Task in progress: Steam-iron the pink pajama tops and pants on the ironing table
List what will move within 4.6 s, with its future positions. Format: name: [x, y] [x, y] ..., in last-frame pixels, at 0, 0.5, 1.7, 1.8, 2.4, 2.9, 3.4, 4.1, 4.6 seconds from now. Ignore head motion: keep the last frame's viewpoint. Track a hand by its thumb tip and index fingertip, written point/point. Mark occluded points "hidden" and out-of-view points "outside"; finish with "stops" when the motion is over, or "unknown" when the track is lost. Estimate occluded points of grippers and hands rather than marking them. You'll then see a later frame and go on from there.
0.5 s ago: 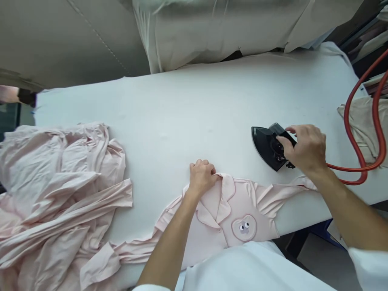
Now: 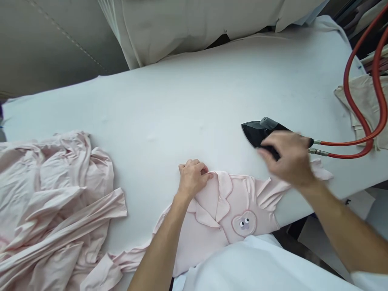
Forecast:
black steam iron: [270, 137] [248, 149] [223, 160] [223, 160] [222, 158] [169, 191] [213, 178] [241, 207] [230, 243]
pink pajama top with heart patch: [218, 218] [218, 215] [210, 235] [210, 234] [215, 227] [204, 239] [217, 225] [222, 237] [214, 222]
left hand: [212, 174]/[207, 176] [211, 168]/[205, 172] [174, 207]/[172, 213] [172, 206]/[171, 212] [179, 198]/[168, 212] [160, 219]/[160, 225] [189, 182]/[180, 193] [206, 187]/[206, 193] [196, 227]/[196, 234]
right hand: [258, 152]/[260, 146] [246, 161]/[257, 156] [180, 203]/[190, 205] [180, 201]/[188, 204] [220, 155]/[232, 150] [163, 199]/[183, 183] [207, 178]/[223, 169] [234, 217]/[249, 209] [222, 262]/[236, 242]

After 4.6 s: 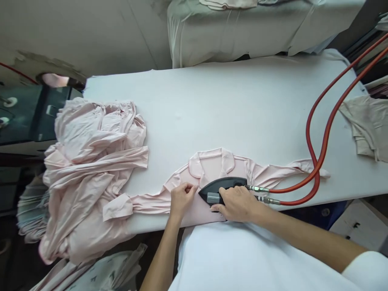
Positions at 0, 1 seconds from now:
black steam iron: [223, 192] [250, 153]
pink pajama top with heart patch: [212, 184] [221, 183]
left hand: [197, 184]/[196, 191] [226, 148]/[226, 151]
right hand: [214, 204]/[228, 199] [246, 160]/[259, 161]

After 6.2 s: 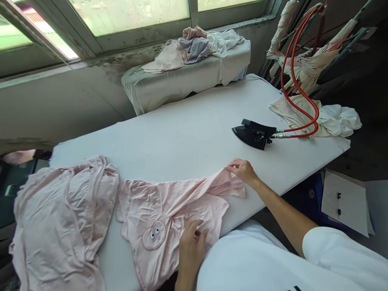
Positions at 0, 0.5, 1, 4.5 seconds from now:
pink pajama top with heart patch: [173, 220] [186, 216] [173, 219] [164, 232]
left hand: [204, 232]/[204, 227] [194, 171]/[196, 170] unknown
right hand: [225, 169]/[227, 171] [240, 165]/[243, 169] [239, 178]/[241, 182] [241, 174]/[230, 173]

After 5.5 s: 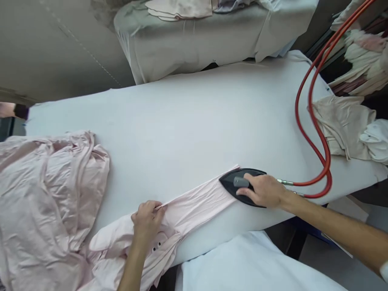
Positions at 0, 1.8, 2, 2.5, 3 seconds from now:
black steam iron: [244, 185] [286, 156] stops
pink pajama top with heart patch: [155, 238] [222, 185] [202, 156] [199, 160] [207, 173]
left hand: [164, 205]/[162, 207] [54, 217]/[46, 195] [118, 239]/[103, 229] [159, 233]/[163, 234] [170, 230]/[171, 235]
right hand: [240, 184]/[249, 182] [268, 104]/[273, 82] [252, 131]/[250, 121] [255, 170]/[254, 170] [274, 184]/[277, 181]

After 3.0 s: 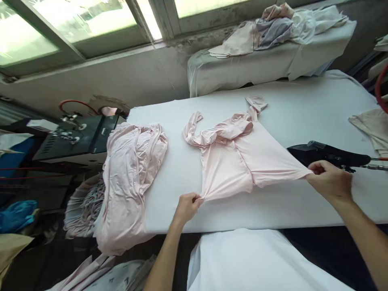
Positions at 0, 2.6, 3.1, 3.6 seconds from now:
pink pajama top with heart patch: [236, 155] [228, 132] [223, 145] [219, 154]
left hand: [203, 193]/[202, 198] [138, 90]/[135, 91] unknown
right hand: [300, 170]/[304, 167] [286, 39]/[290, 39] unknown

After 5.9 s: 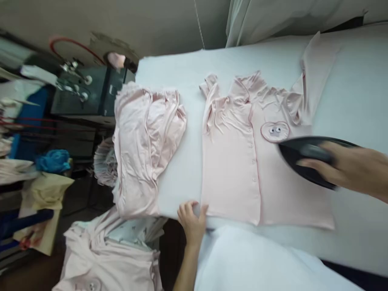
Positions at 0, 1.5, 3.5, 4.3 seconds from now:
black steam iron: [315, 160] [311, 154] outside outside
pink pajama top with heart patch: [255, 158] [241, 156] [260, 210] [249, 201]
left hand: [204, 202]/[196, 201] [196, 202]/[191, 205] [165, 187]/[159, 185] [224, 172]/[224, 172]
right hand: [271, 156]/[285, 153] [312, 132]/[322, 145] outside [286, 185]/[280, 181]

